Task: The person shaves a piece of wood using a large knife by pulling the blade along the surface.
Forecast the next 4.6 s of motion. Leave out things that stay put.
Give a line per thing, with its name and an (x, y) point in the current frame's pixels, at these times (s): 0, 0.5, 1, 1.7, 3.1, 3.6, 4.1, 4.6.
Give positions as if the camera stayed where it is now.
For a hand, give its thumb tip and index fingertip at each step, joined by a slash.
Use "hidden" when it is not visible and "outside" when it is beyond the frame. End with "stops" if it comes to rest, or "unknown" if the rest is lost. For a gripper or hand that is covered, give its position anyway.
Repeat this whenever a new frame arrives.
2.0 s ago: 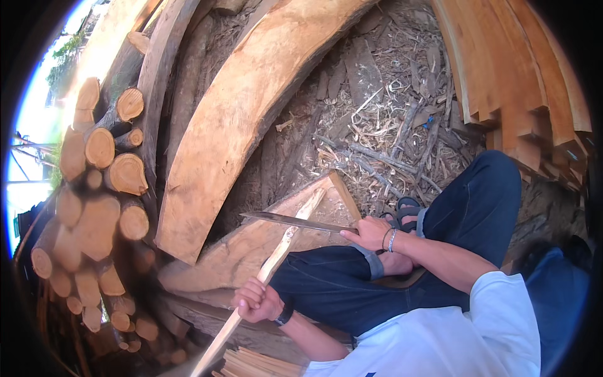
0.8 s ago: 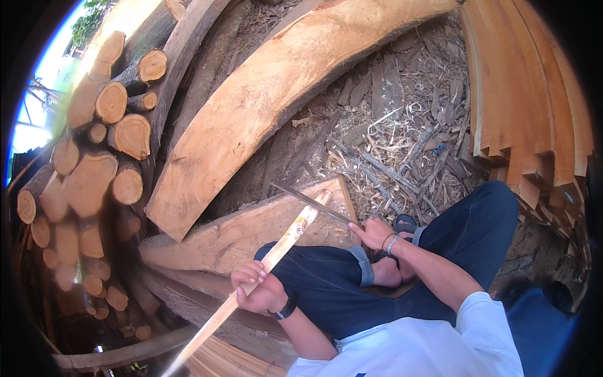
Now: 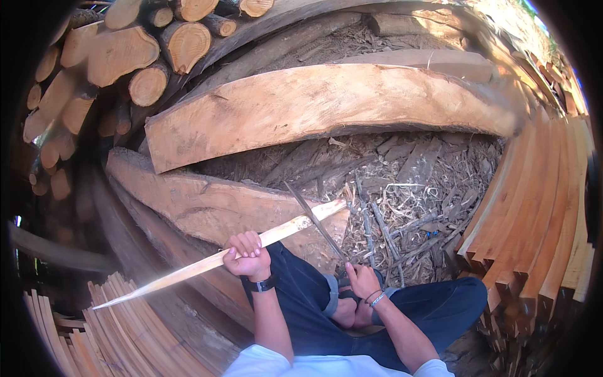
long pale wooden stick: (250, 246) (264, 272) (265, 272) hidden (269, 272) stops
large knife: (322, 229) (329, 232) (322, 241) (327, 231) (320, 236) (325, 228) (332, 221) (337, 217)
left hand: (230, 247)/(242, 257) (239, 282)/(251, 289) (240, 286)/(251, 292) unknown
right hand: (349, 263)/(353, 274) (354, 265)/(359, 274) (349, 268)/(358, 277) (349, 261)/(358, 273) (345, 261)/(356, 271) (347, 259)/(356, 270) (352, 252)/(360, 263) (355, 245)/(362, 260)

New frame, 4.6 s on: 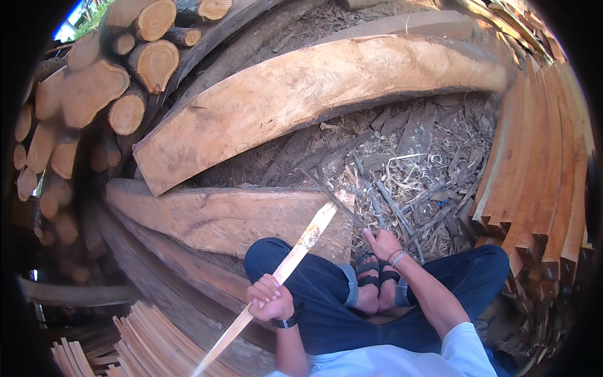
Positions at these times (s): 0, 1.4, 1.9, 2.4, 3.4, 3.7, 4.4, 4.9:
long pale wooden stick: (281, 274) (281, 272) (280, 273) (307, 278) (295, 272) (291, 272) (281, 269) (281, 269)
large knife: (340, 205) (347, 192) (322, 232) (342, 210) (340, 210) (329, 224) (333, 216) (338, 212)
left hand: (253, 296)/(264, 300) (250, 295)/(262, 300) (251, 298)/(262, 302) (295, 310)/(297, 309) (277, 304)/(280, 304) (269, 300)/(274, 302) (256, 293)/(265, 298) (255, 295)/(264, 298)
right hand: (364, 231)/(374, 243) (364, 214)/(376, 230) (353, 250)/(368, 260) (368, 239)/(378, 253) (364, 241)/(375, 252) (361, 246)/(373, 257) (361, 243)/(372, 256) (365, 242)/(377, 254)

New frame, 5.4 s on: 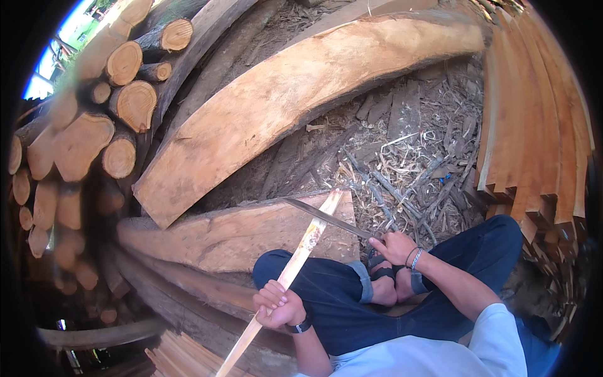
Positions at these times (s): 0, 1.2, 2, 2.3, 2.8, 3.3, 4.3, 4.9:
long pale wooden stick: (285, 279) (281, 279) (271, 278) (275, 283) (275, 281) (275, 283) (279, 280) (279, 279)
large knife: (337, 222) (331, 230) (332, 226) (330, 230) (344, 213) (324, 236) (330, 230) (331, 227)
left hand: (260, 304)/(272, 308) (252, 302)/(266, 306) (237, 301)/(252, 305) (241, 306)/(257, 309) (240, 304)/(256, 308) (241, 306)/(256, 309) (244, 303)/(260, 308) (248, 304)/(262, 308)
right hand: (371, 237)/(386, 247) (366, 249)/(384, 248) (364, 245)/(382, 247) (367, 245)/(383, 249) (369, 239)/(381, 245) (359, 251)/(373, 256) (361, 247)/(375, 255) (360, 245)/(374, 255)

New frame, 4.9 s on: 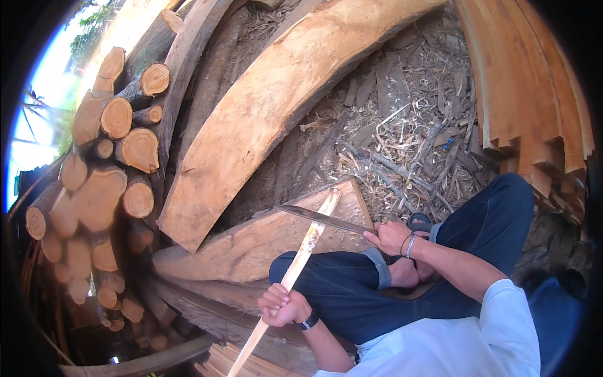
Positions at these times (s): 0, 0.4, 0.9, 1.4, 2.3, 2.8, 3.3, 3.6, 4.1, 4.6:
long pale wooden stick: (288, 281) (290, 282) (291, 282) (294, 280) (321, 271) (327, 272) (314, 269) (274, 272) (247, 272) (247, 273)
large knife: (334, 222) (337, 217) (332, 230) (331, 223) (330, 230) (335, 223) (334, 219) (332, 218) (310, 227) (311, 221)
left hand: (263, 307)/(276, 309) (265, 307)/(278, 309) (270, 310)/(281, 311) (276, 310)/(283, 310) (328, 318)/(311, 307) (340, 320)/(320, 309) (315, 310)/(306, 298) (244, 284)/(268, 284) (216, 280)/(243, 275) (162, 357)/(197, 336)
right hand: (365, 235)/(383, 240) (366, 232)/(383, 239) (365, 238)/(383, 243) (362, 236)/(380, 239) (370, 228)/(393, 231) (372, 224)/(397, 226) (371, 226)/(392, 229) (365, 234)/(386, 243) (353, 244)/(370, 246) (353, 244)/(368, 250)

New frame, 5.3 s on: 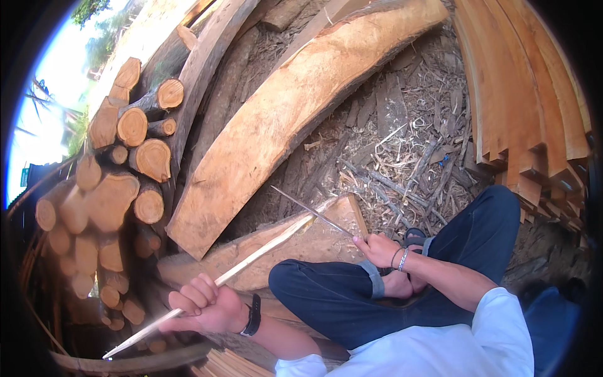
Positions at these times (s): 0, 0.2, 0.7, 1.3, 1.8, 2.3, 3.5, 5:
long pale wooden stick: (253, 257) (253, 262) (261, 260) (263, 262) (263, 261) (269, 262) (267, 268) (272, 268)
large knife: (322, 217) (302, 232) (309, 228) (319, 221) (317, 220) (317, 220) (311, 225) (322, 222)
left hand: (159, 327)/(195, 311) (165, 336)/(200, 319) (167, 341)/(201, 323) (172, 347)/(204, 329) (171, 345)/(204, 328) (175, 352)/(208, 334) (184, 359)/(213, 342) (187, 364)/(215, 346)
right hand: (354, 238)/(371, 256) (346, 249)/(363, 262) (348, 247)/(364, 256) (350, 241)/(366, 254) stops

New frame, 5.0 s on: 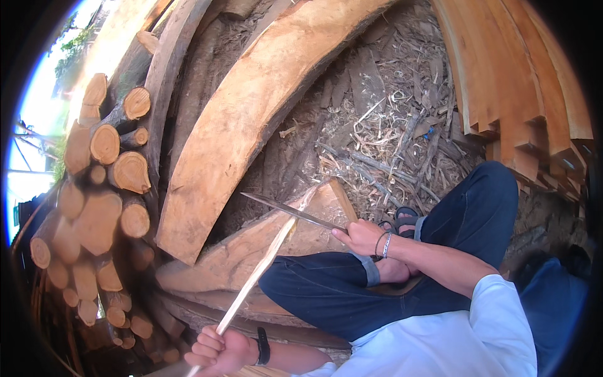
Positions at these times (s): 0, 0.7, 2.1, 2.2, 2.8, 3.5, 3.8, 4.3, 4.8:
long pale wooden stick: (254, 277) (253, 276) (257, 272) (256, 273) (253, 273) (253, 270) (249, 273) (244, 271) (254, 273)
large knife: (303, 216) (300, 220) (308, 204) (311, 207) (298, 224) (328, 196) (308, 210) (318, 204) (324, 198)
left hand: outside/(211, 363) outside/(208, 361) outside/(208, 360) outside/(209, 360) outside/(204, 357) (177, 375)/(201, 355) (173, 370)/(195, 353) (170, 360)/(190, 346) (181, 374)/(202, 357)
right hand: (334, 235)/(355, 240) (333, 233)/(355, 238) (339, 225)/(360, 234) (340, 223)/(361, 232) (333, 237)/(355, 243) (347, 211)/(364, 224) (339, 226)/(361, 238) (344, 218)/(365, 231) (348, 217)/(366, 228)

